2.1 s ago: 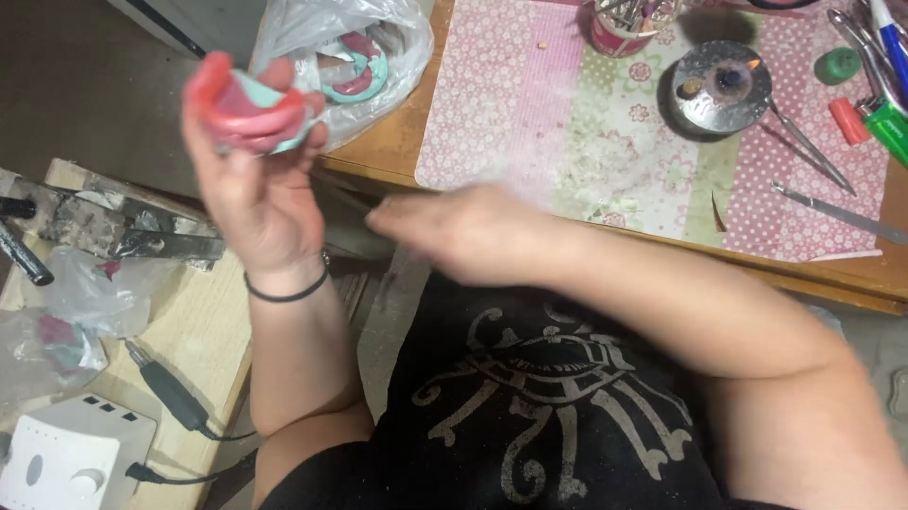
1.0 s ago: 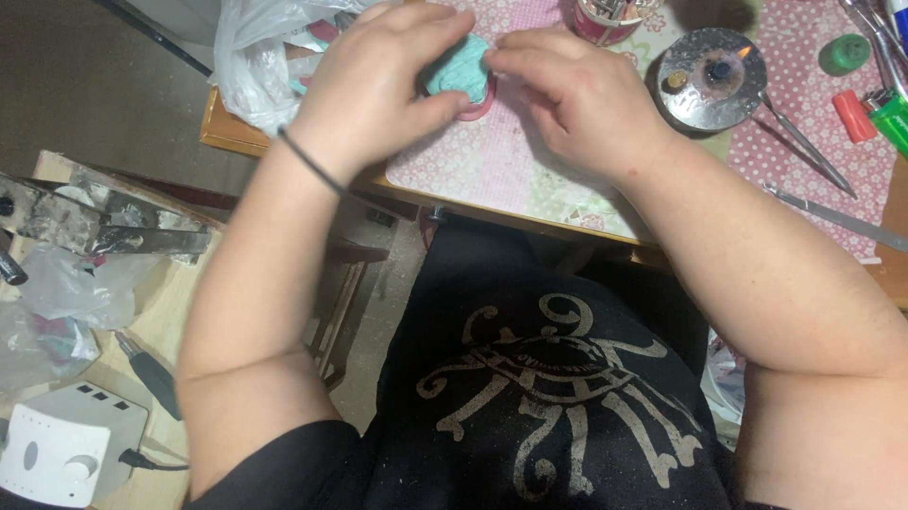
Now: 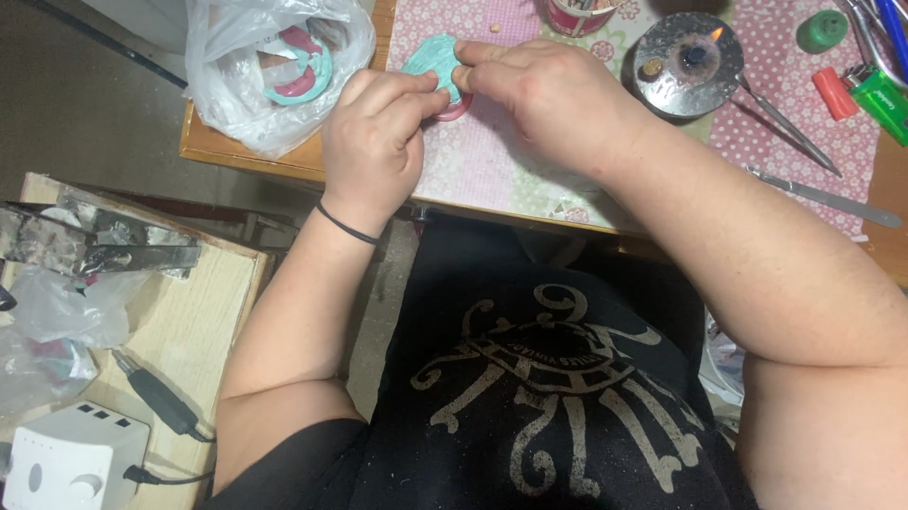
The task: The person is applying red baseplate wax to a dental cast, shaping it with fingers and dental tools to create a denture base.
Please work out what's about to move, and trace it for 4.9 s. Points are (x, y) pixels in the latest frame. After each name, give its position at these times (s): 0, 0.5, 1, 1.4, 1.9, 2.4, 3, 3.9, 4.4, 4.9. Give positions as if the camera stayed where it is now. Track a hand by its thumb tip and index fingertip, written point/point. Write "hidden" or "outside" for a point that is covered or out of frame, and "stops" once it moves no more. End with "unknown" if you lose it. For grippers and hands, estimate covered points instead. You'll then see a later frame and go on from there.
teal horseshoe-shaped lower dental cast: (302, 67) (302, 67) (302, 67) (302, 67) (302, 67) (302, 67) (302, 67) (299, 72) (289, 70) (369, 153)
left hand: (413, 98)/(443, 101) (412, 104)/(442, 103) (412, 102)/(442, 101) (417, 99)/(442, 103) (414, 105)/(445, 89) (413, 103)/(447, 89) (411, 99)/(434, 100) (295, 85)/(279, 72) (309, 88)/(292, 63) (389, 185)/(378, 149)
right hand: (496, 104)/(459, 83) (490, 106)/(458, 84) (491, 81)/(452, 66) (495, 84)/(453, 62) (485, 78)/(453, 63) (483, 83)/(456, 66) (512, 93)/(456, 82) (512, 83)/(467, 55) (490, 103)/(467, 94) (858, 108)/(862, 111)

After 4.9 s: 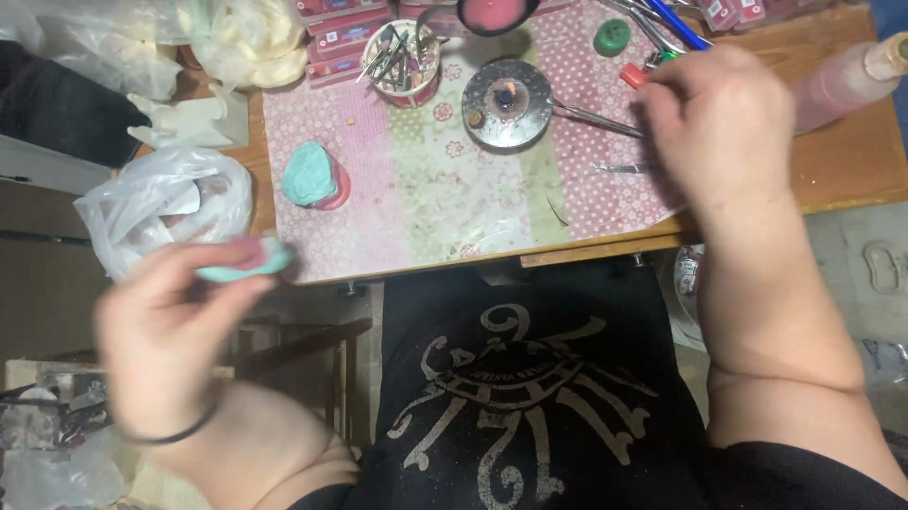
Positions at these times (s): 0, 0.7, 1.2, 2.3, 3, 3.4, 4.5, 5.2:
teal horseshoe-shaped lower dental cast: (245, 259) (436, 176) (433, 167) stops
short red wax roll: (634, 76) (607, 93) (435, 197) (423, 203) (447, 194) (543, 184) (537, 162) (538, 159)
flat steel scalpel: (627, 169) (627, 169) (627, 169) (627, 169) (627, 169) (654, 163) (564, 172) (558, 168)
left hand: (269, 280)/(250, 254) (441, 219)/(423, 179) (433, 207)/(426, 179) (424, 212)/(413, 194) (449, 204)/(434, 183) (527, 189)/(519, 194) (527, 171)/(517, 180) (529, 165)/(519, 179)
right hand: (646, 86)/(652, 86) (617, 99)/(632, 98) (441, 192)/(432, 186) (438, 209)/(426, 191) (454, 211)/(461, 191) (691, 171)/(686, 150) (594, 199)/(573, 179) (589, 197)/(579, 192)

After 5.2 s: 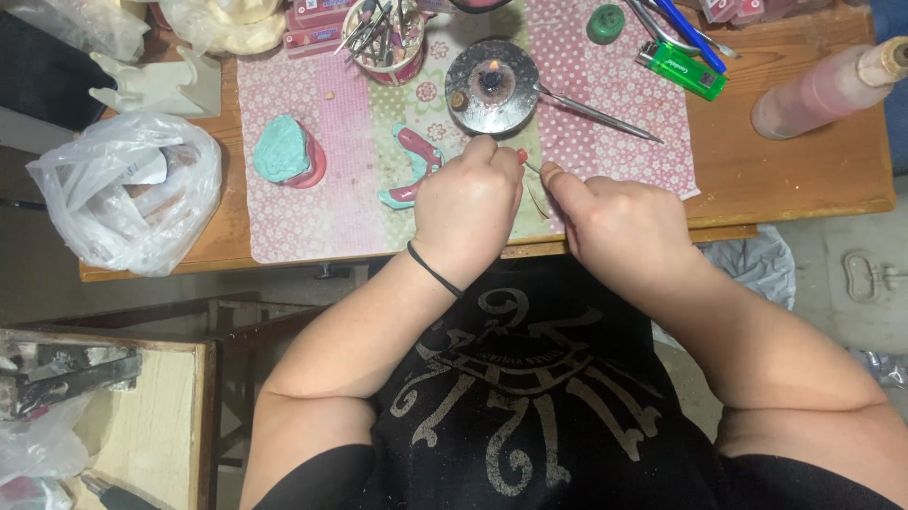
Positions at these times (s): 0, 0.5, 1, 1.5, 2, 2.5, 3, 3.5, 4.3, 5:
short red wax roll: (519, 156) (500, 168) (500, 169) (494, 171) (489, 173) (482, 176) (482, 176) (475, 183) (431, 196) (434, 181)
flat steel scalpel: (535, 169) (559, 168) (583, 166) (610, 165) stops
small red wax offcut: hidden (534, 146) outside stops
left hand: (510, 161)/(499, 175) (486, 182)/(476, 180) (493, 184)/(479, 181) (514, 187)/(512, 159) (494, 165)/(492, 153) outside unknown
right hand: (569, 198)/(560, 192) (582, 185)/(588, 179) (580, 152)/(578, 143) (510, 166)/(510, 167) (513, 162)/(506, 158) (588, 120)/(563, 119) (582, 122)/(561, 125) (496, 179)/(484, 159) (459, 192)/(453, 178) (457, 178)/(452, 163)

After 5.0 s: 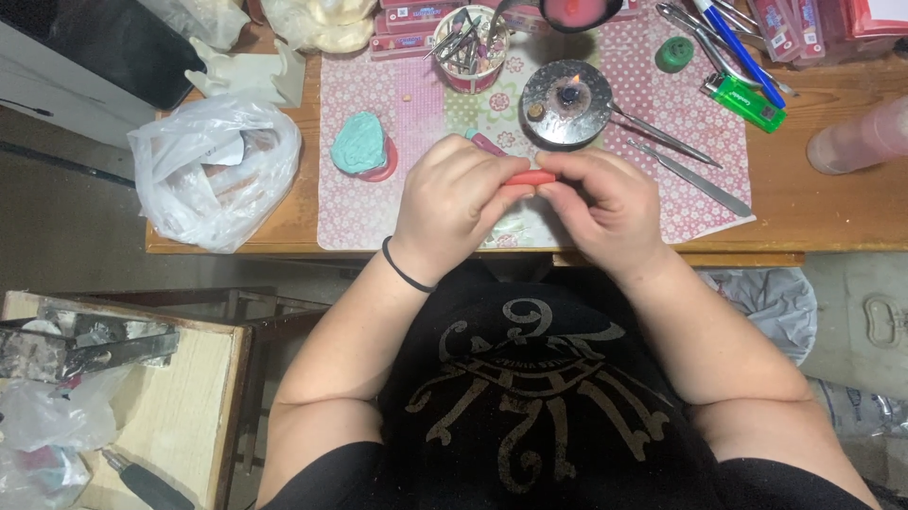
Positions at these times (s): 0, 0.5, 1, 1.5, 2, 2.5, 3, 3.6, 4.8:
short red wax roll: (531, 178) (535, 181) (539, 178) (535, 181) (581, 86) (585, 80) (476, 191) stops
left hand: (535, 185)/(531, 166) (556, 192)/(550, 166) (548, 189)/(541, 160) (530, 188)/(524, 171) (494, 181)/(460, 157) (457, 187)/(433, 182) (463, 201)/(440, 165) (474, 195)/(471, 179) (485, 194)/(478, 184)
right hand: (541, 181)/(539, 166) (562, 180)/(559, 162) (553, 184)/(556, 156) (543, 190)/(545, 168) (591, 98)/(603, 75) (595, 92)/(613, 69) (497, 186)/(493, 173) (488, 193)/(487, 178) (489, 190)/(477, 175)

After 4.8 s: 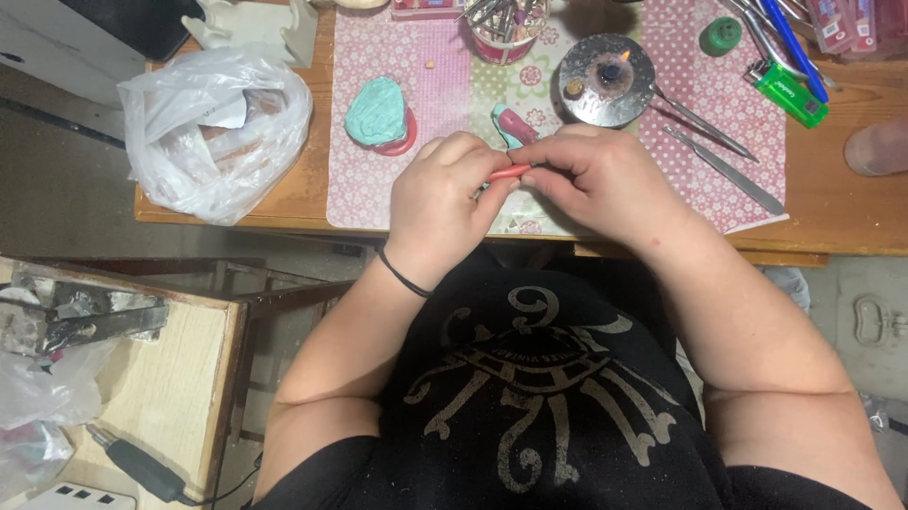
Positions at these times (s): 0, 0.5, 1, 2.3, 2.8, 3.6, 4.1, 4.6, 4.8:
teal horseshoe-shaped lower dental cast: (512, 130) (512, 130) (512, 130) (512, 130) (512, 130) (512, 130) (518, 147) (523, 159) (521, 159)
long red wax roll: hidden hidden hidden hidden hidden hidden (635, 149) (649, 71) (651, 65)
left hand: (514, 181)/(508, 169) (510, 181)/(504, 166) (502, 182)/(495, 169) (505, 17)/outside unknown
right hand: (519, 176)/(508, 160) (519, 175)/(514, 167) (519, 177)/(517, 167) (680, 129)/(683, 101) outside outside (678, 167)/(666, 129) (664, 77)/(682, 72) (660, 74)/(680, 68)

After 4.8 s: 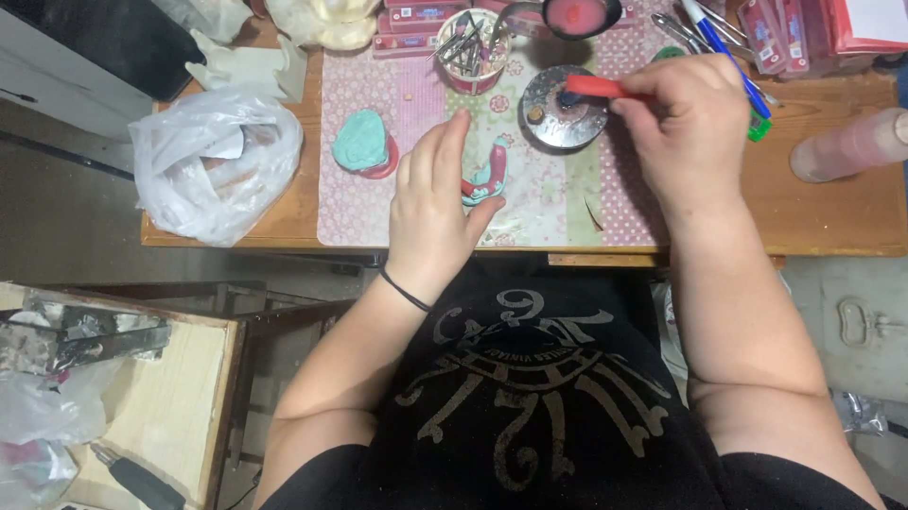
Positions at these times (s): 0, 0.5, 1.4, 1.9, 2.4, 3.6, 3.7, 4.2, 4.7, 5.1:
teal horseshoe-shaped lower dental cast: (488, 174) (490, 174) (478, 152) (478, 153) (478, 148) (491, 161) stops
short red wax roll: (467, 187) (473, 161) (477, 142) stops
flat steel scalpel: (686, 185) (686, 185) (686, 185) (686, 185) (686, 185) (699, 182) (721, 180) (625, 193) stops
long red wax roll: (602, 88) (565, 158) (518, 183) (512, 174) (516, 180) (626, 178) (626, 177) (636, 165) stops
left hand: (501, 198)/(463, 117) (478, 196)/(505, 119) (501, 193)/(502, 186) (497, 189)/(499, 174) (501, 190)/(505, 177) (598, 194)/(587, 192) (598, 194)/(586, 192) (605, 184)/(595, 183) stops
right hand: (611, 95)/(626, 90) (579, 153)/(587, 144) (533, 184)/(528, 172) (532, 170)/(528, 162) (531, 179)/(532, 171) (737, 214)/(724, 195) (755, 208)/(745, 194) (651, 229)/(638, 206) stops

